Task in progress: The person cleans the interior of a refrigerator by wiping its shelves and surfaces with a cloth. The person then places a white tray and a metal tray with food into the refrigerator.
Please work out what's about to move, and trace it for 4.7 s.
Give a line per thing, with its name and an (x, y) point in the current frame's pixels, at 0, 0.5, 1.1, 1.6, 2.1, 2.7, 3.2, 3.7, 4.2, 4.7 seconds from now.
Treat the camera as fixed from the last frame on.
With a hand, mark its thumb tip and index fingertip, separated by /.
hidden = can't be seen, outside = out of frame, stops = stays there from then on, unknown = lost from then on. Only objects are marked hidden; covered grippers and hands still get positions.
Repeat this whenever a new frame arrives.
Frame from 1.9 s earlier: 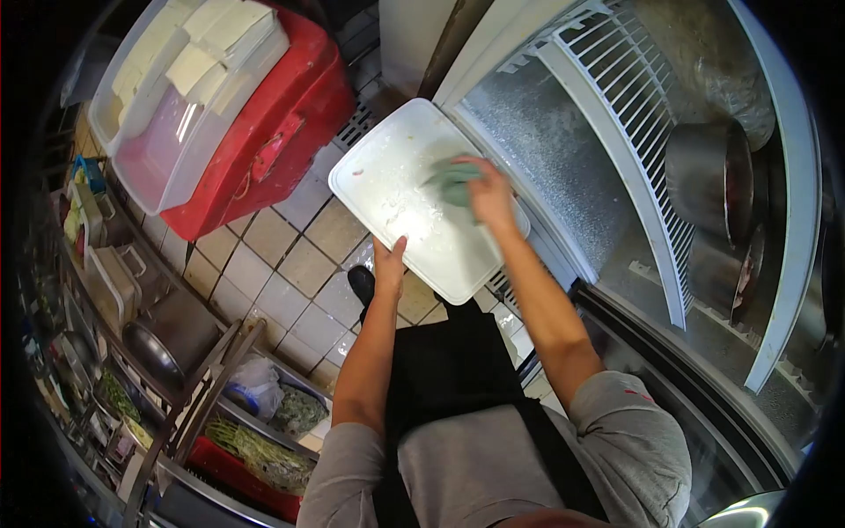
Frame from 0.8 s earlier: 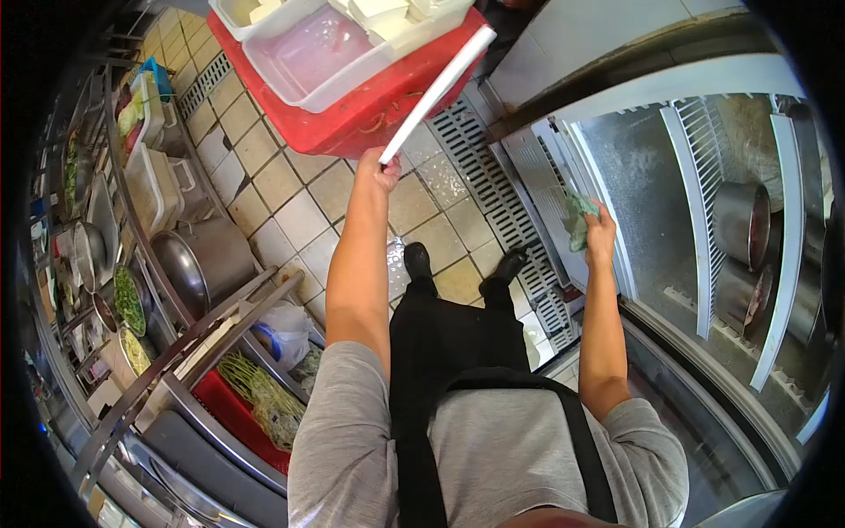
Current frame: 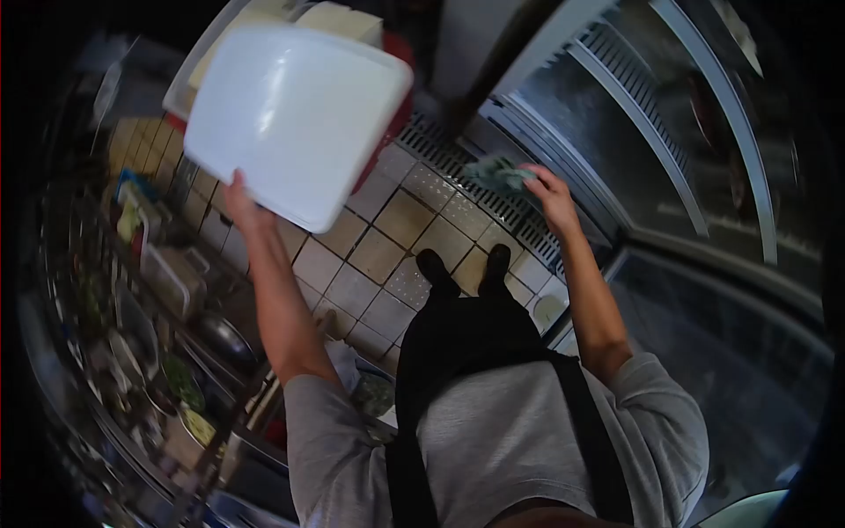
white plastic tray: (296, 121) (256, 95) (248, 99) stops
green cloth: (498, 176) (505, 173) (514, 182) (481, 169) (485, 148) (499, 155) (516, 153) (622, 174) (544, 120) (609, 221)
left hand: (239, 169)/(238, 164) (287, 137)/(255, 131) (520, 196)/(541, 162) (464, 132)/(471, 125) (466, 129)/(474, 127) (523, 146)/(514, 154) (512, 127)/(515, 141) (576, 223)/(572, 207) (489, 242)/(486, 234) (418, 255)/(416, 250)
right hand: (526, 180)/(522, 170) (506, 150)/(507, 143) (540, 170)/(520, 172) (512, 144)/(489, 148) (497, 128)/(497, 126) (447, 194)/(456, 192) (533, 157)/(538, 148) (633, 179)/(635, 177) (555, 134)/(549, 123) (593, 218)/(600, 221)

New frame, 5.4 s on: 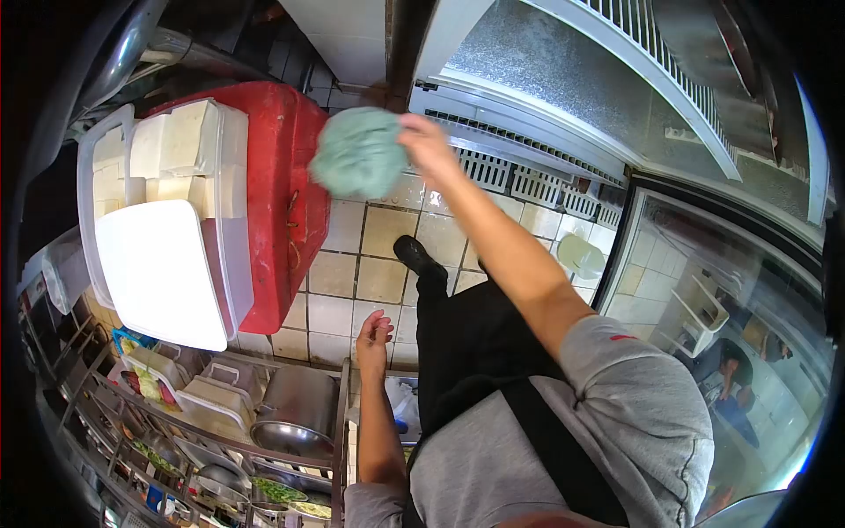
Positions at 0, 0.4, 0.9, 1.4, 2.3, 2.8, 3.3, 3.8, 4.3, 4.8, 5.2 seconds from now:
green cloth: (359, 154) (453, 102) (441, 121) (400, 180) (447, 56) hidden outside hidden hidden hidden hidden
left hand: (385, 322)/(382, 312) (399, 325)/(397, 316) (395, 332)/(392, 324) (385, 228)/(374, 206) (455, 51)/(433, 50) unknown
right hand: (395, 138)/(391, 124) (447, 119)/(445, 110) (451, 106)/(450, 101) (410, 173)/(410, 162) (605, 194)/(599, 187) (646, 178)/(639, 172) (679, 245)/(675, 235) (656, 307)/(655, 300) (648, 323)/(646, 312) stops

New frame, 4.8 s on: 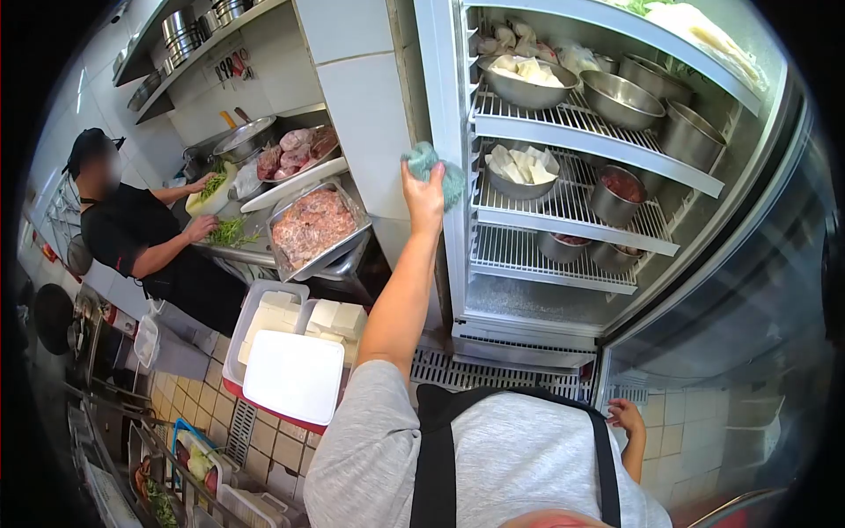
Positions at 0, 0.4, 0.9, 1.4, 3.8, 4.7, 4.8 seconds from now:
green cloth: (434, 174) (434, 160) (431, 128) hidden hidden (619, 322) (623, 325)
left hand: (441, 157)/(426, 147) (444, 146)/(428, 135) (461, 145)/(440, 124) unknown
right hand: (612, 411)/(610, 403) (610, 409)/(609, 401) (608, 408)/(609, 402) (604, 407)/(602, 402) (656, 418)/(652, 413) (663, 440)/(660, 435) (661, 441)/(657, 436)

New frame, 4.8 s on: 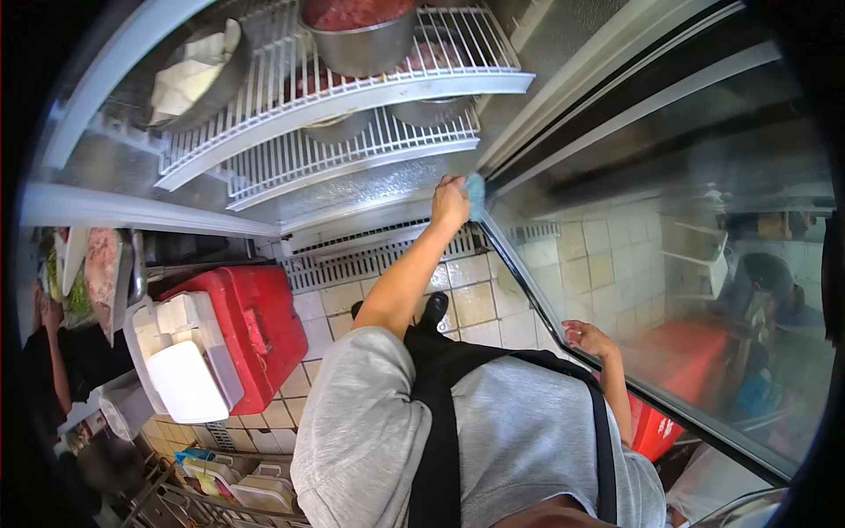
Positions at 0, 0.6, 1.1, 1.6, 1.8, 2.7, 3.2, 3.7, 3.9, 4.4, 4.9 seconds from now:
green cloth: (473, 195) (487, 177) (237, 184) (353, 117) (501, 98) (170, 182) (269, 148) (210, 272) (240, 266) (319, 217) (341, 148)
left hand: (464, 189)/(466, 177) (467, 212)/(456, 163) (227, 315)/(230, 299) (246, 291)/(247, 273) (247, 288)/(249, 273) (236, 298)/(237, 279) (213, 314)/(214, 302) (208, 255)/(199, 233) (216, 275)/(216, 262) (312, 197)/(317, 175) (335, 133)/(335, 132)
right hand: (569, 337)/(563, 325) (510, 186)/(525, 160) (270, 166)/(280, 156) (344, 122)/(366, 108) (492, 93)/(503, 92) (154, 216)/(153, 209) (254, 147)/(258, 138) (199, 256)/(196, 242) (244, 229)/(243, 215) (351, 149)/(352, 139) (435, 128)/(432, 124)

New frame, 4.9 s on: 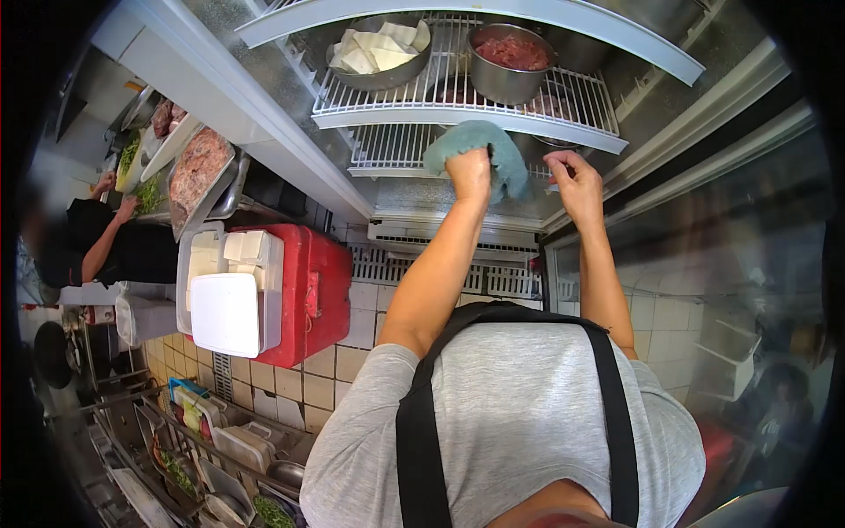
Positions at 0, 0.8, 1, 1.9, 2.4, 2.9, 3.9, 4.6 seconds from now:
green cloth: (478, 153) (401, 148) (490, 154) (355, 146) (352, 142) (495, 177) (478, 191) (532, 176)
left hand: (477, 140)/(478, 139) (404, 134)/(406, 134) (489, 138)/(491, 135) (367, 136)/(365, 130) (381, 132)/(379, 127) (481, 172)/(480, 156) (478, 188)/(473, 180) (540, 188)/(542, 181)
right hand: (553, 161)/(550, 158) (570, 199)/(566, 199) (563, 193)/(559, 193) (577, 196)/(573, 196) (567, 202)/(564, 201) (541, 245)/(541, 244) (555, 252)/(555, 244) (557, 252)/(556, 243)

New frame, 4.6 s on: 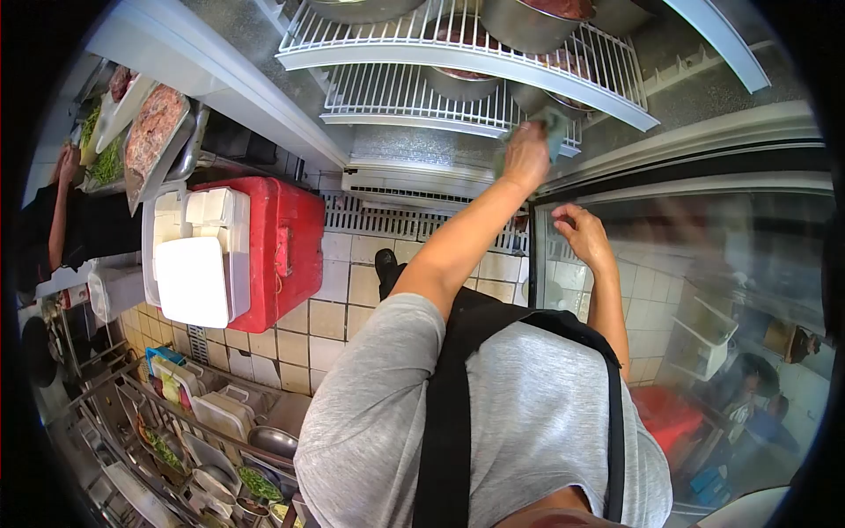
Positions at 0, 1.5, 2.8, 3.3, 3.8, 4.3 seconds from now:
green cloth: (539, 136) (548, 139) (567, 176) (456, 151) (490, 129) (563, 136)
left hand: (547, 150)/(551, 143) (556, 150)/(559, 146) (555, 153)/(549, 156) (439, 130)/(429, 132) (497, 127)/(493, 113) (555, 147)/(558, 141)
right hand: (560, 225)/(560, 214) (565, 238)/(564, 229) (563, 253)/(562, 246) (559, 251)/(558, 245) (565, 246)/(563, 237) (564, 168)/(575, 145)

